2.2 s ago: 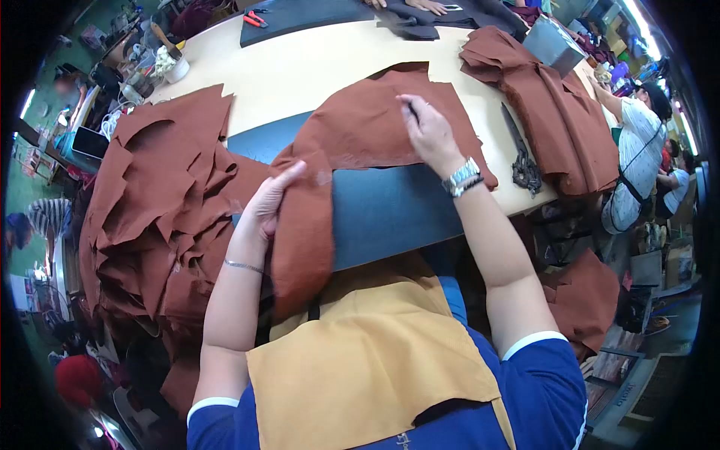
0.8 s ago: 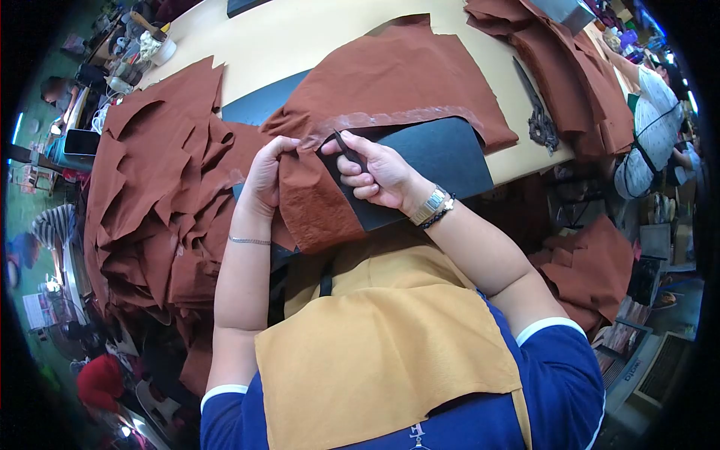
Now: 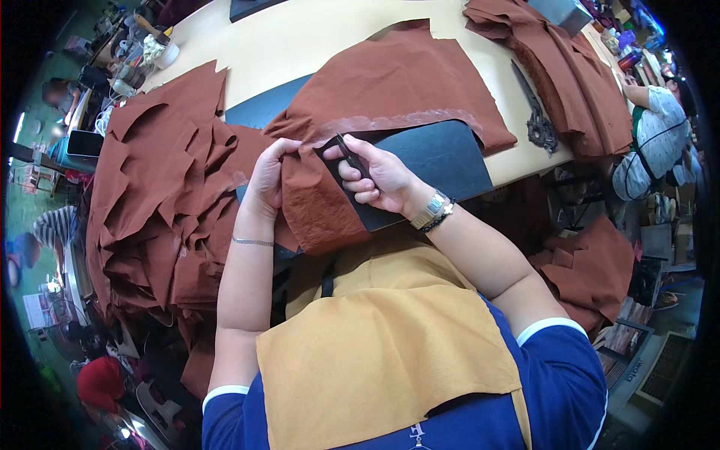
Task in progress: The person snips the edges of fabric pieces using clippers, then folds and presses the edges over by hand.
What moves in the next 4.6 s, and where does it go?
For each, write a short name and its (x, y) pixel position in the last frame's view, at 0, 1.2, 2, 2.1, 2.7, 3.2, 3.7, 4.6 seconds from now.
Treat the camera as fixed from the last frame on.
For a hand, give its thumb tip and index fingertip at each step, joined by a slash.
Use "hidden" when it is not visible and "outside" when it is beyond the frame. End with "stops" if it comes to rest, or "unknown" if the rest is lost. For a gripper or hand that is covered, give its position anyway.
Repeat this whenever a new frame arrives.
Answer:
brown fabric piece with two straps: (369, 92) (329, 106) (329, 88) (327, 88) (328, 89) (327, 84) (256, 159) (339, 123)
small black thread clippers: (351, 156) (482, 88) (412, 125) (413, 127) (407, 127) (421, 131) (515, 80) (522, 109)
left hand: (288, 145)/(297, 144) (224, 186)/(213, 160) (372, 122)/(367, 121) (370, 122)/(367, 119) (371, 122)/(366, 120) (380, 118)/(373, 116) (471, 435)/(483, 414) (289, 81)/(274, 79)
right hand: (349, 137)/(332, 158) (481, 71)/(462, 78) (413, 110)/(395, 120) (415, 112)/(396, 122) (409, 113)/(391, 124) (422, 113)/(405, 125) (507, 87)/(516, 76) (409, 144)/(405, 125)

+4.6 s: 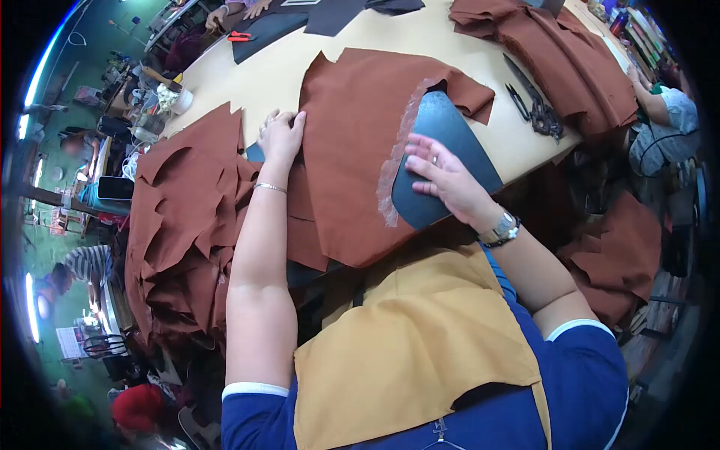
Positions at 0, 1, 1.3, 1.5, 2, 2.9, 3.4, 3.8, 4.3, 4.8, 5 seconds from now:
brown fabric piece with two straps: (351, 146) (320, 228) (359, 216) (383, 197) (388, 190) (382, 190) (372, 190) (373, 185) (370, 168) (382, 177) (395, 192)
left hand: (300, 114)/(285, 114) (230, 187)/(218, 177) (395, 188)/(391, 163) (425, 173)/(413, 147) (409, 149)/(415, 145) (373, 139)/(384, 139) (369, 135)/(379, 133) (345, 126)/(342, 109) (352, 192)/(333, 146) (444, 218)/(413, 173) (385, 143)/(372, 118)
right hand: (411, 157)/(408, 140) (424, 186)/(422, 184) (459, 142)/(457, 131) (480, 81)/(470, 73) (446, 146)/(436, 141) (429, 166)/(420, 149) (413, 161)/(401, 140) (454, 177)/(451, 159) (443, 57)/(439, 47) (404, 114)/(398, 104) (408, 120)/(399, 107)

